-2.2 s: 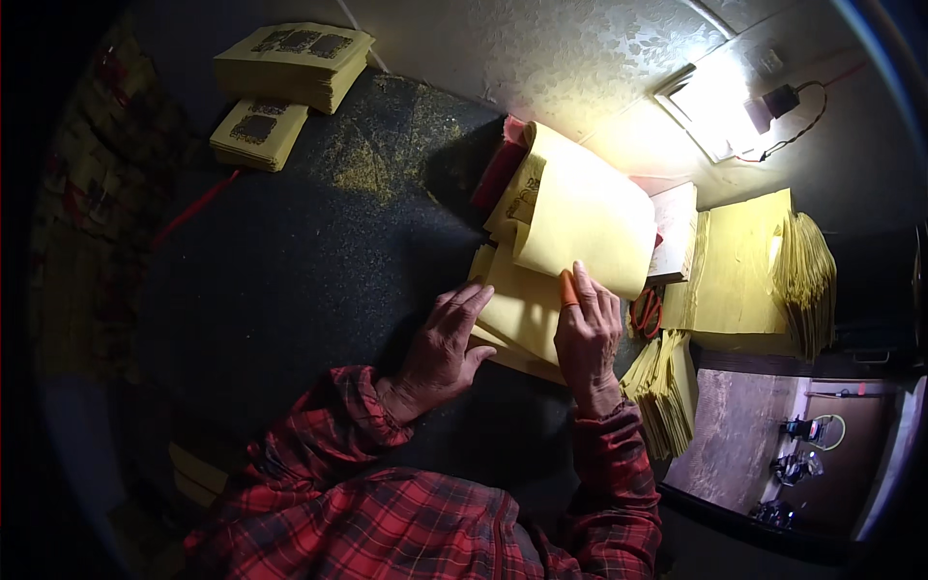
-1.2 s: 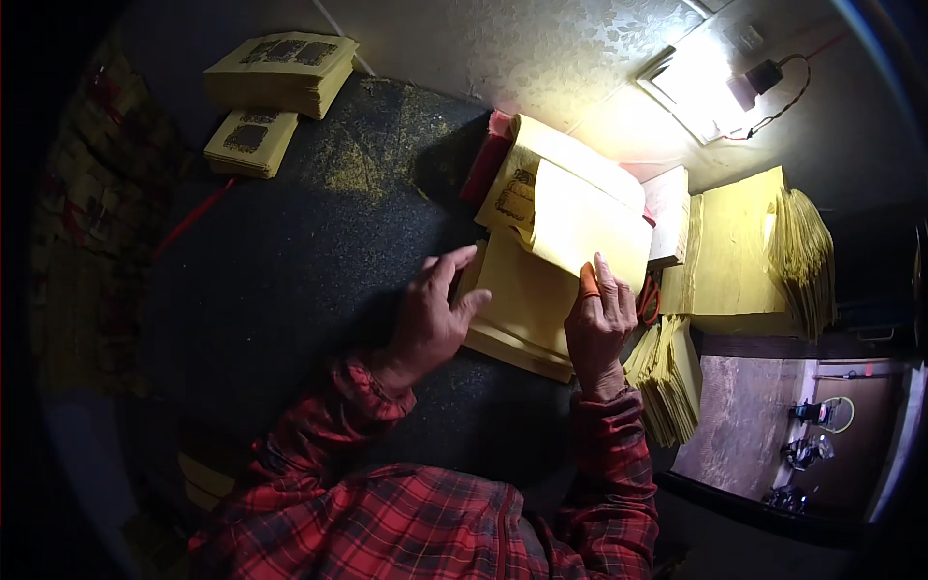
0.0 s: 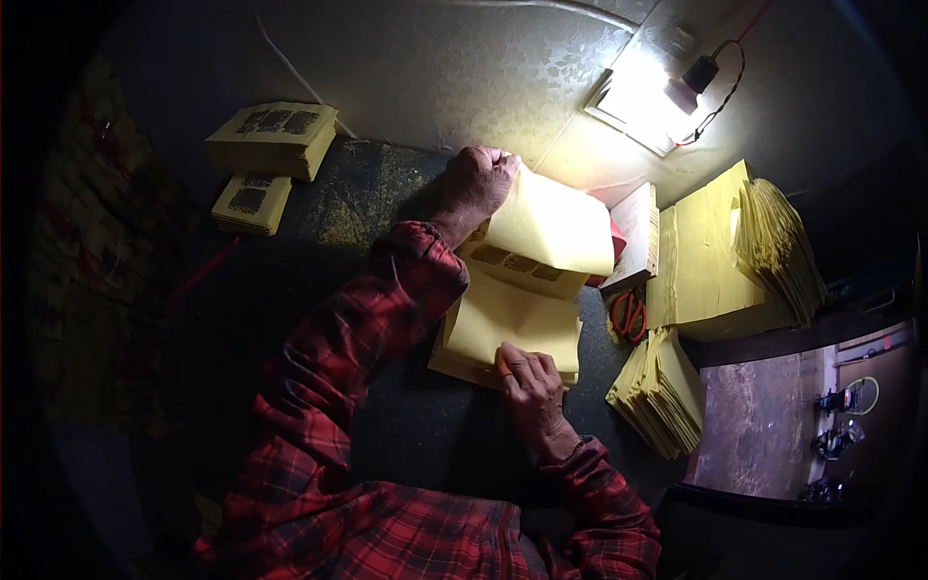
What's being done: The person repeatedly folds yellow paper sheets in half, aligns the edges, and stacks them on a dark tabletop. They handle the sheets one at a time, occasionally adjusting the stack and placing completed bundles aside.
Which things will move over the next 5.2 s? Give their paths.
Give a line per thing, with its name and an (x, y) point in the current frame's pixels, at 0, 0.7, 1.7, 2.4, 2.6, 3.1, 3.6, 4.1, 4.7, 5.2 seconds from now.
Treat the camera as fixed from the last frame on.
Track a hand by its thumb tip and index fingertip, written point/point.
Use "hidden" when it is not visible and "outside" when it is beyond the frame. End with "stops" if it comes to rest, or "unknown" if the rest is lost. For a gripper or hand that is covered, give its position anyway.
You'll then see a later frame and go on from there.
yellow paper sheet: (547, 228) (499, 321) (504, 319) hidden hidden hidden hidden hidden hidden hidden
yellow paper sheet: hidden hidden (516, 214) (519, 213) (513, 272) (501, 311) hidden hidden hidden hidden
yellow paper sheet: hidden hidden hidden hidden (536, 207) (521, 213) (506, 313) hidden hidden hidden
yellow paper sheet: hidden hidden hidden hidden hidden hidden hidden hidden (527, 214) (493, 303)
left hand: (513, 158)/(500, 172) (449, 286)/(440, 258) (463, 358)/(452, 308) (463, 359)/(449, 307) unknown
right hand: (505, 375)/(500, 359) (513, 358)/(503, 331) (536, 234)/(546, 188) (548, 229)/(551, 197) (533, 324)/(527, 305) (551, 247)/(549, 220) (536, 235)/(549, 185) (516, 285)/(522, 232) (512, 309)/(512, 253) (514, 350)/(509, 324)

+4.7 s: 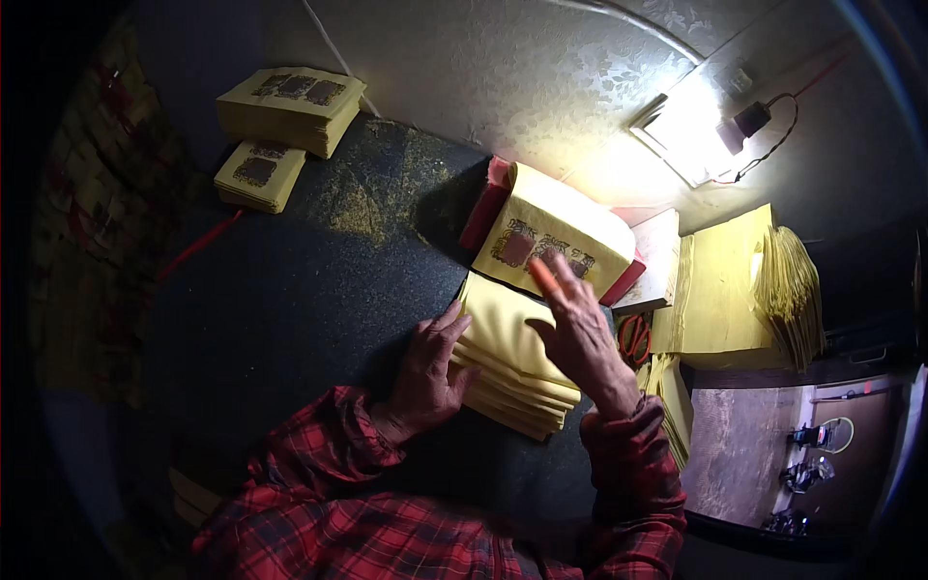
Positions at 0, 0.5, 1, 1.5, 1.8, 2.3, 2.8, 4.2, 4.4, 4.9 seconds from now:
yellow paper sheet: (561, 228) (513, 314) (516, 315) hidden hidden hidden hidden hidden hidden hidden
yellow paper sheet: hidden (557, 237) (565, 243) (527, 325) hidden hidden hidden hidden hidden hidden
yellow paper sheet: hidden hidden hidden (551, 224) (506, 316) hidden hidden hidden hidden hidden
yellow paper sheet: hidden hidden hidden hidden (557, 235) (529, 286) (519, 318) hidden hidden hidden
yellow paper sheet: hidden hidden hidden hidden hidden hidden hidden (525, 293) (509, 319) hidden
yellow paper sheet: hidden hidden hidden hidden hidden hidden hidden (563, 227) (563, 227) (513, 319)
right hand: (531, 322)/(541, 266) (527, 363)/(524, 335) (564, 303)/(563, 286) (576, 243)/(583, 212) (521, 358)/(519, 320) (544, 333)/(542, 315) (575, 263)/(577, 240) (542, 341)/(538, 317) (534, 301)/(540, 248) (524, 367)/(524, 337)

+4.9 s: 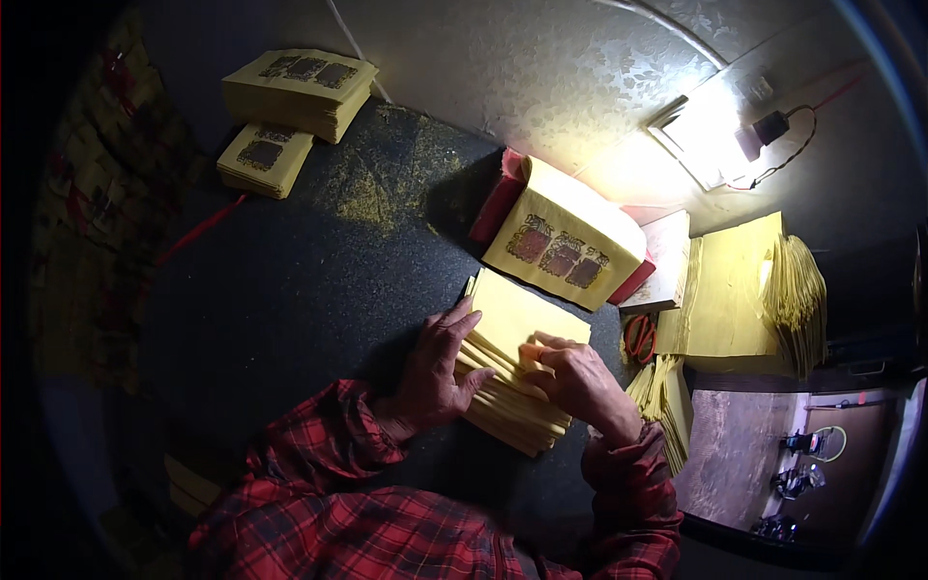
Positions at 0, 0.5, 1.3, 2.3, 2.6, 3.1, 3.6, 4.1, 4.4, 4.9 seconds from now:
yellow paper sheet: (570, 232) (568, 253) (510, 304) hidden hidden hidden hidden hidden hidden hidden
yellow paper sheet: hidden hidden hidden (583, 226) (514, 311) hidden hidden hidden hidden hidden
yellow paper sheet: hidden hidden hidden hidden (580, 227) (519, 305) (522, 308) hidden hidden hidden
yellow paper sheet: hidden hidden hidden hidden hidden (570, 233) (580, 232) (540, 318) hidden hidden
yellow paper sheet: hidden hidden hidden hidden hidden hidden hidden (567, 225) (529, 305) (529, 313)
left hand: (491, 371)/(479, 312) (494, 373)/(480, 312) (483, 373)/(467, 313) (487, 477)/(466, 434) (488, 393)/(471, 372) (484, 383)/(463, 330) (484, 380)/(469, 329) (488, 378)/(475, 328) (483, 381)/(467, 330) (484, 380)/(467, 330)
right hand: (532, 364)/(533, 333) (564, 310)/(562, 292) (533, 346)/(532, 301) (577, 274)/(578, 250) (542, 304)/(545, 258) (535, 345)/(533, 325) (576, 288)/(575, 269) (595, 237)/(602, 205) (540, 346)/(537, 326) (570, 296)/(571, 277)

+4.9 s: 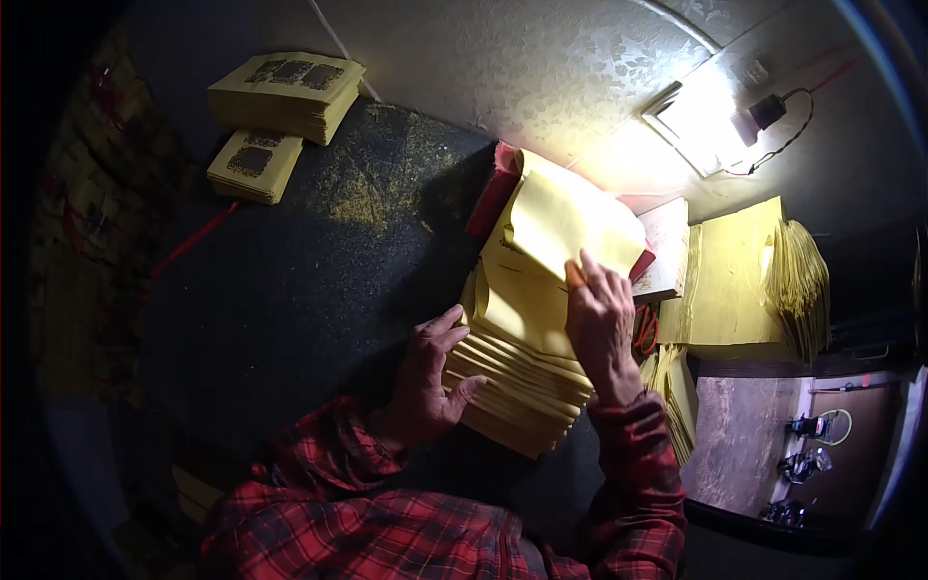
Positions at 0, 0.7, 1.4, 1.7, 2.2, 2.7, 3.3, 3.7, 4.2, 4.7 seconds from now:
yellow paper sheet: hidden (579, 206) (530, 300) (533, 308) hidden hidden hidden hidden hidden hidden
yellow paper sheet: hidden hidden (567, 221) (555, 214) (514, 298) (515, 309) (523, 306) (529, 295) (443, 192) (585, 261)
left hand: (482, 378)/(462, 329) (484, 383)/(462, 330) (484, 382)/(462, 329) (483, 378)/(463, 327) (484, 382)/(464, 330) (491, 381)/(474, 329) (508, 343)/(496, 295) (444, 283)/(450, 269) (351, 218)/(368, 174) (539, 310)/(542, 277)
right hand: (565, 288)/(565, 269) (554, 322)/(550, 304) (543, 344)/(537, 328) (566, 230)/(579, 178) (533, 330)/(537, 312) (523, 338)/(546, 303) (537, 331)/(546, 312) (576, 318)/(587, 298) (511, 357)/(531, 310) (606, 320)/(615, 301)

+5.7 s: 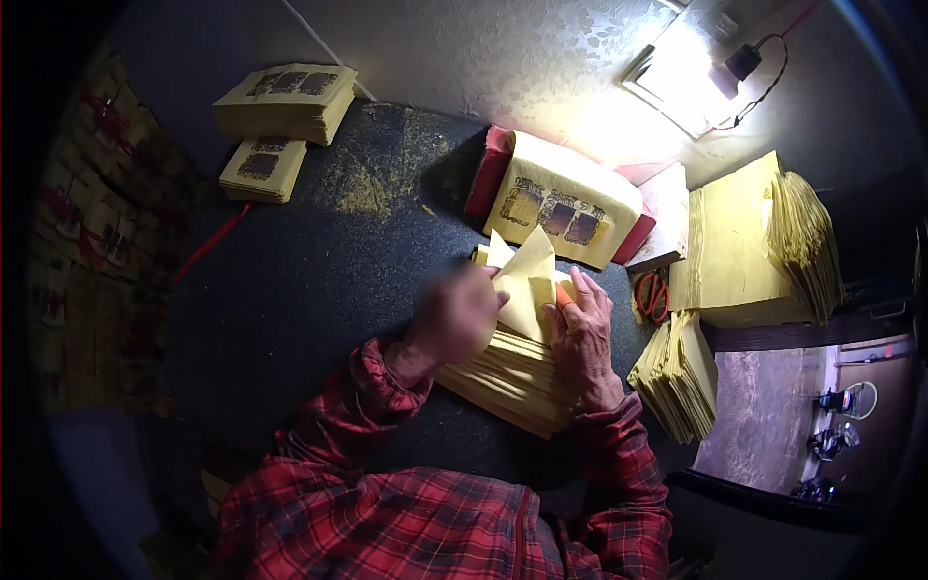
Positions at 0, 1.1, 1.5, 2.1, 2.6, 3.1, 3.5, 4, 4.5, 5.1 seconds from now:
yellow paper sheet: (528, 281) (588, 167) (537, 296) (537, 293) hidden hidden hidden hidden hidden hidden
yellow paper sheet: (566, 199) (566, 199) (566, 199) (564, 191) (539, 280) hidden hidden hidden hidden hidden
yellow paper sheet: hidden hidden hidden hidden (553, 189) (517, 272) (535, 283) hidden hidden hidden
yellow paper sheet: hidden hidden hidden hidden hidden (566, 197) (567, 188) (538, 280) hidden hidden
yellow paper sheet: hidden hidden hidden hidden hidden hidden hidden (558, 191) (523, 278) hidden
yellow paper sheet: hidden hidden hidden hidden hidden hidden hidden hidden (569, 190) (518, 267)
left hand: (503, 292)/(499, 268) (585, 214)/(589, 179) (488, 306)/(483, 273) (501, 328)/(483, 267) (496, 332)/(475, 269) stops
right hand: (550, 309)/(558, 288) (583, 274)/(617, 222) (569, 361)/(564, 330) (590, 212)/(594, 182) (568, 217)/(582, 160) (547, 310)/(545, 256) (589, 225)/(590, 205) (576, 203)/(584, 156) (551, 274)/(549, 221) (547, 298)/(545, 255)

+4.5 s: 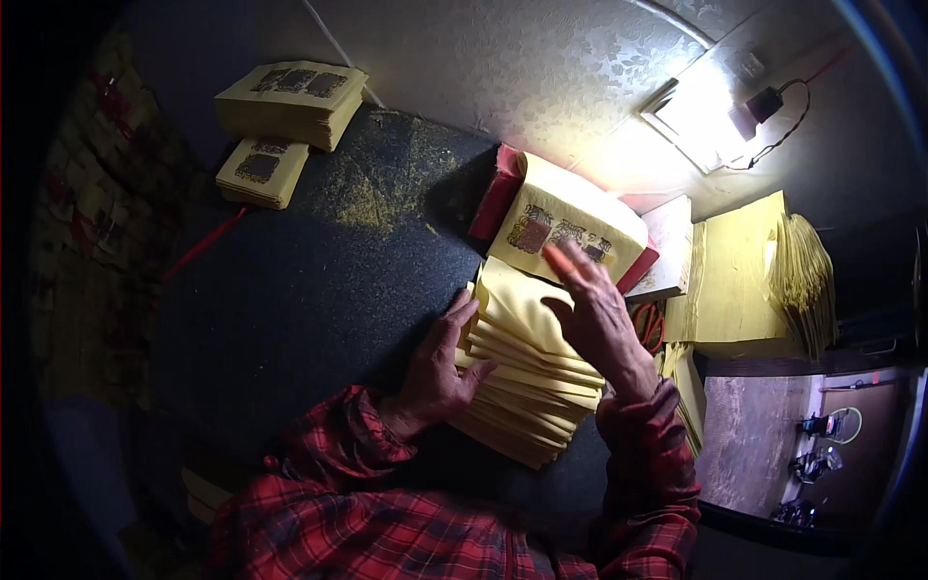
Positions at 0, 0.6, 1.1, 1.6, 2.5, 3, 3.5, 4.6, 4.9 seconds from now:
yellow paper sheet: (574, 217) (517, 294) hidden hidden hidden hidden hidden hidden hidden
yellow paper sheet: hidden (570, 225) (544, 280) (541, 307) hidden hidden hidden hidden hidden
yellow paper sheet: hidden hidden hidden hidden (569, 225) (561, 252) (542, 303) hidden hidden
yellow paper sheet: hidden hidden hidden hidden hidden hidden (566, 213) (537, 301) hidden
yellow paper sheet: hidden hidden hidden hidden hidden hidden hidden (558, 217) (561, 250)
right hand: (550, 302)/(552, 249) (545, 326)/(545, 282) (557, 336)/(553, 315) (593, 243)/(595, 220) (547, 334)/(540, 299) (562, 309)/(561, 292) (587, 235)/(593, 209) (566, 242)/(578, 184) (564, 306)/(562, 295)

